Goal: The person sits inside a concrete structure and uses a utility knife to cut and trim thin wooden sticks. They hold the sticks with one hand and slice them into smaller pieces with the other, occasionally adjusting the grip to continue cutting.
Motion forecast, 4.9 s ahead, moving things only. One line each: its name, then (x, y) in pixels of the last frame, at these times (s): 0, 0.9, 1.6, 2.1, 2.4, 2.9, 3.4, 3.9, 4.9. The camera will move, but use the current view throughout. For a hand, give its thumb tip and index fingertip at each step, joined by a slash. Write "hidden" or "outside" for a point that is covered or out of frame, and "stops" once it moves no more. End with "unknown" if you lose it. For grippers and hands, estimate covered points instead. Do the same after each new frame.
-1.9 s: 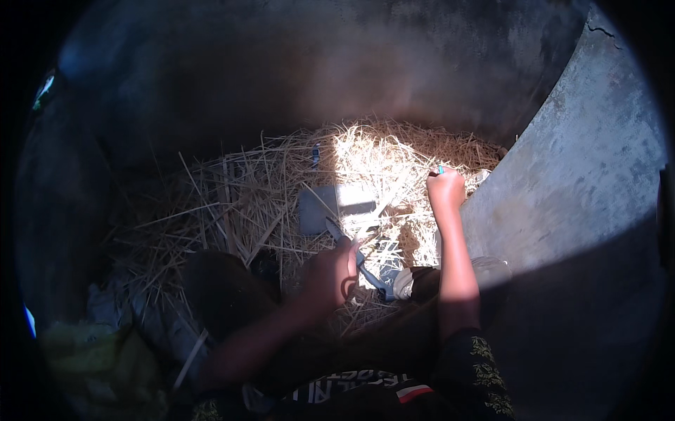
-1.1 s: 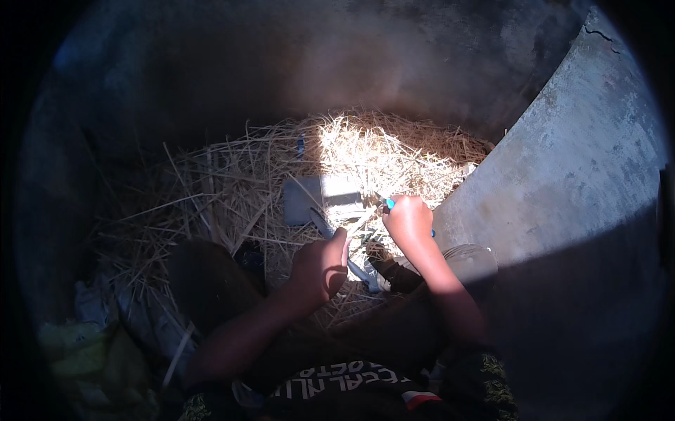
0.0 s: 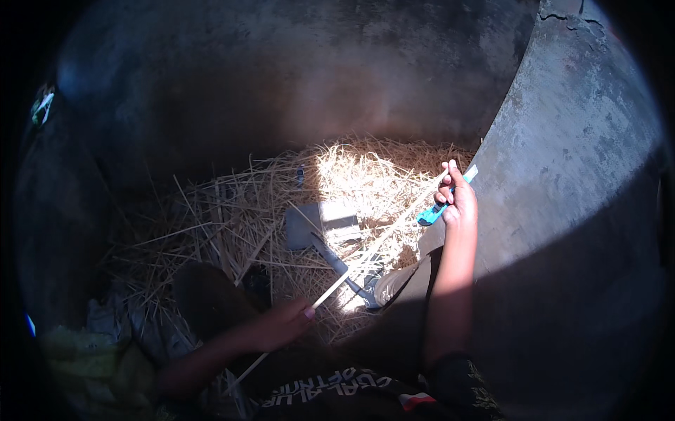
long thin bamboo stick: (340, 282) (304, 238) (295, 229) (306, 230) stops
turquoise utility knife: (446, 199) (364, 180) (372, 176) (366, 174) (369, 176) (372, 173) (367, 174) (371, 174) (365, 178)
left hand: (311, 310)/(308, 321) (292, 271)/(292, 280) (279, 271)/(286, 285) (284, 278)/(291, 292) (289, 282)/(296, 296) (288, 282)/(291, 290) (287, 281)/(287, 283) (289, 280)/(288, 281) (290, 284)/(284, 292)
right hand: (451, 163)/(442, 166) (358, 148)/(352, 154) (367, 148)/(362, 146) (358, 140)/(355, 147) (364, 140)/(359, 148) (370, 141)/(361, 146) (364, 145)/(353, 143) (365, 142)/(356, 143) (357, 150)/(352, 153)

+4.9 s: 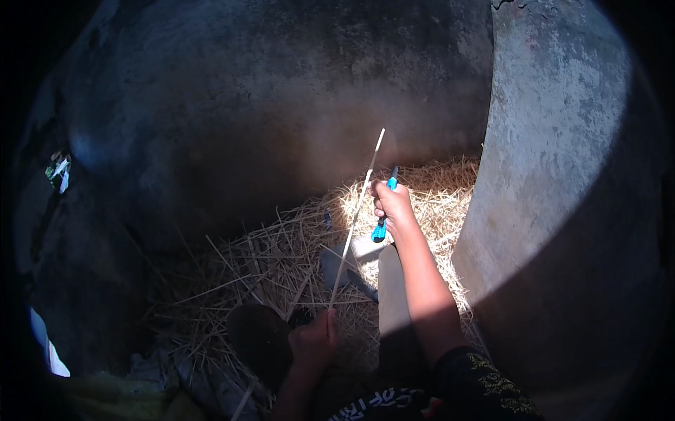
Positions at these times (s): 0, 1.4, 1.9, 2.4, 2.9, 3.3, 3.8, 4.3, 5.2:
long thin bamboo stick: (342, 265) (342, 263) (343, 267) (344, 267) (350, 271) (345, 271) (347, 266) (352, 266) (328, 285)
turquoise utility knife: (386, 207) (391, 207) (391, 205) (393, 205) (394, 189) (390, 211) (392, 210) (394, 209) (371, 204)
left hand: (333, 315)/(329, 323) (331, 317)/(330, 318) (334, 317)/(330, 325) (335, 316)/(330, 324) (340, 319)/(335, 325) (337, 316)/(332, 326) (338, 318)/(334, 322) (343, 321)/(338, 321) (338, 248)/(343, 257)
right hand: (374, 184)/(370, 188) (380, 176)/(376, 181) (379, 179)/(383, 186) (388, 175)/(387, 183) (372, 186)/(382, 195) (371, 183)/(378, 193) (381, 180)/(380, 188) (382, 173)/(383, 182) (362, 211)/(371, 211)

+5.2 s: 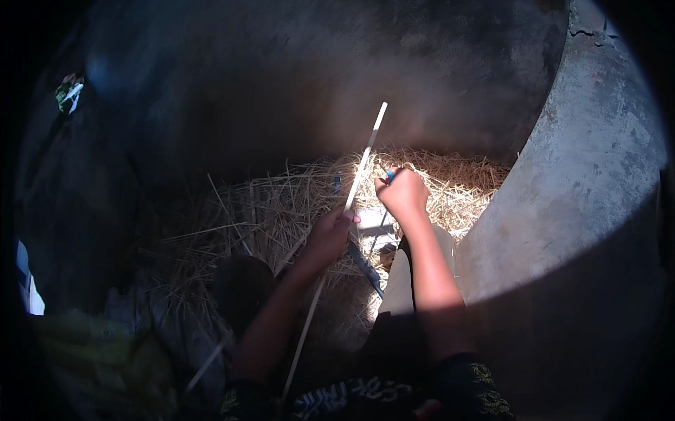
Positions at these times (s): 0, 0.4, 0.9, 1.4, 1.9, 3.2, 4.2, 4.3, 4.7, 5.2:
long thin bamboo stick: (330, 253) (336, 248) (341, 242) (333, 238) (339, 232) (202, 251) (223, 212) (228, 208) (219, 219) (276, 164)
turquoise utility knife: (393, 178) (382, 185) (379, 159) (368, 169) (370, 165) hidden (367, 278) stops
large black-bladed knife: (363, 264) (363, 264) (363, 264) (363, 264) (363, 264) (366, 267) (366, 271) (381, 255) (355, 260) (359, 251)
left hand: (349, 215)/(353, 226) (351, 217)/(348, 223) (354, 210)/(349, 216) (345, 208)/(344, 217) (345, 200)/(350, 219) (296, 245)/(289, 244) (319, 227)/(312, 232) (320, 227)/(312, 233) (319, 232)/(315, 232) (334, 186)/(330, 172)
right hand: (382, 183)/(391, 186) (376, 178)/(377, 180) (376, 152)/(376, 150) (365, 172)/(371, 168) (367, 165)/(369, 165) (357, 296)/(372, 293) (371, 275)/(383, 285) (383, 266)/(395, 275) (358, 271)/(364, 276) (363, 263)/(370, 269)

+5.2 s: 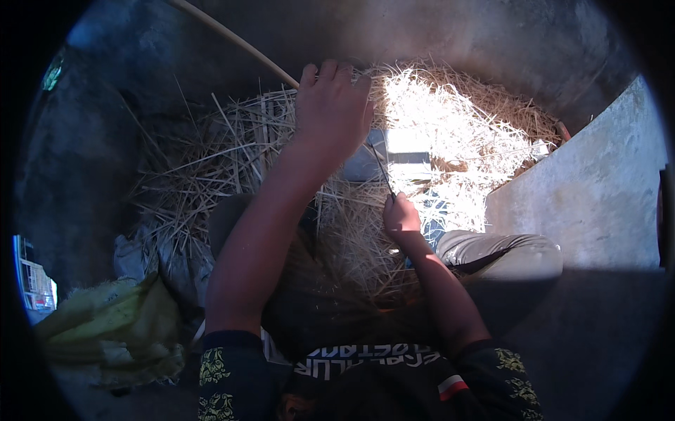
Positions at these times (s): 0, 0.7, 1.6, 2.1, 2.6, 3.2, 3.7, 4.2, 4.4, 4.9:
long thin bamboo stick: (281, 74) (281, 46) (288, 52) (272, 48) (292, 46) (282, 64) (296, 68) (284, 64) (276, 59) (246, 69)
large black-bladed knife: (387, 182) (387, 188) (397, 148) (398, 161) (393, 168) (414, 138) (419, 137) (423, 142) (383, 173) (381, 159)
left hand: (364, 102)/(359, 84) (276, 3)/(298, 8) (265, 5)/(298, 24) (248, 12)/(291, 33) (270, 1)/(307, 33) (241, 8)/(282, 31) (242, 15)/(302, 41) (211, 23)/(273, 58) (211, 26)/(270, 61) (192, 46)/(245, 71)
right hand: (390, 197)/(397, 204) (387, 199)/(393, 207) (395, 174)/(398, 183) (397, 181)/(399, 192) (389, 186)/(391, 195) (401, 174)/(399, 182) (404, 171)/(401, 179) (396, 175)/(394, 182) (382, 195)/(388, 204) (381, 186)/(385, 195)

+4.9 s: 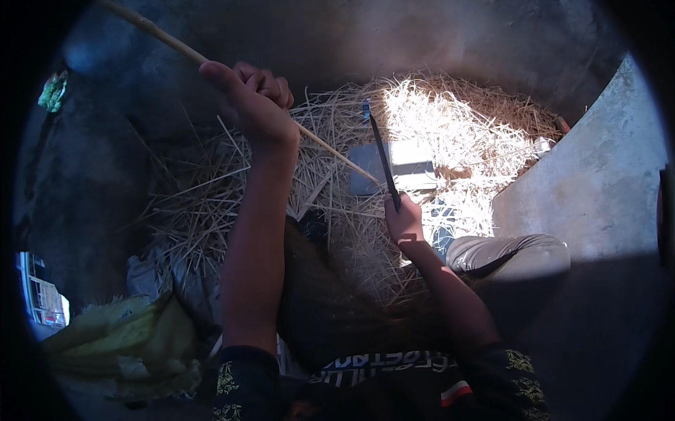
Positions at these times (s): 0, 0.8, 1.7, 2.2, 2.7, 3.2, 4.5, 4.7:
long thin bamboo stick: (251, 93) (253, 91) (269, 97) (270, 97) (255, 97) (251, 89) (264, 100) (253, 90)
large black-bladed knife: (387, 172) (390, 151) (426, 136) (422, 159) (392, 183) (387, 184) (388, 157) (390, 195)
left hand: (199, 72)/(250, 94) (202, 67)/(252, 93) (218, 67)/(266, 93) (217, 58)/(262, 85) (201, 69)/(249, 93) (207, 71)/(256, 96) (196, 81)/(254, 96) (202, 78)/(259, 92)
right hand: (389, 198)/(394, 207) (392, 188)/(397, 197) (405, 179)/(405, 189) (397, 195)/(398, 204) (392, 207)/(396, 213) (396, 209)/(396, 212) (382, 199)/(386, 208) (388, 213)/(397, 221)

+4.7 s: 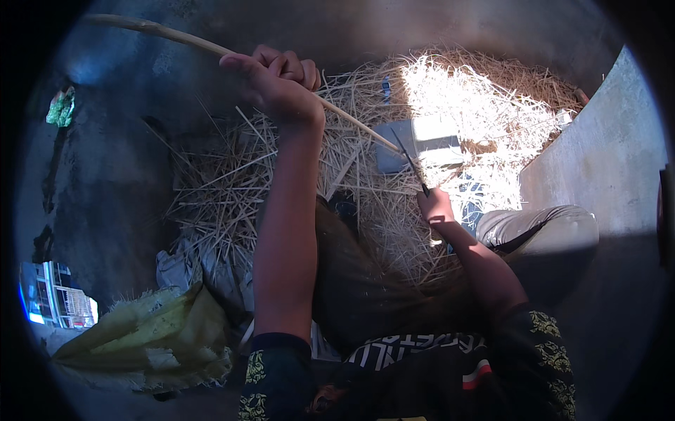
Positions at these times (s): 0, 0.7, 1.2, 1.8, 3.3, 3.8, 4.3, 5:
long thin bamboo stick: (269, 72) (272, 79) (297, 68) (285, 68) (248, 108) (261, 97) (288, 70) (307, 65)
large black-bladed knife: (416, 172) (426, 138) (431, 145) (419, 181) (417, 122) (418, 158) (418, 195) (465, 174)
left hand: (216, 64)/(275, 74) (215, 64)/(270, 75) (234, 40)/(284, 68) (228, 47)/(276, 73) (186, 102)/(236, 111) (201, 89)/(257, 102) (235, 46)/(291, 67) (261, 33)/(313, 50)
right hand: (415, 190)/(424, 197) (422, 173)/(426, 177) (418, 183)/(418, 195) (419, 197)/(424, 204) (415, 161)/(416, 175) (414, 178)/(419, 191) (413, 203)/(421, 207) (412, 175)/(411, 172)

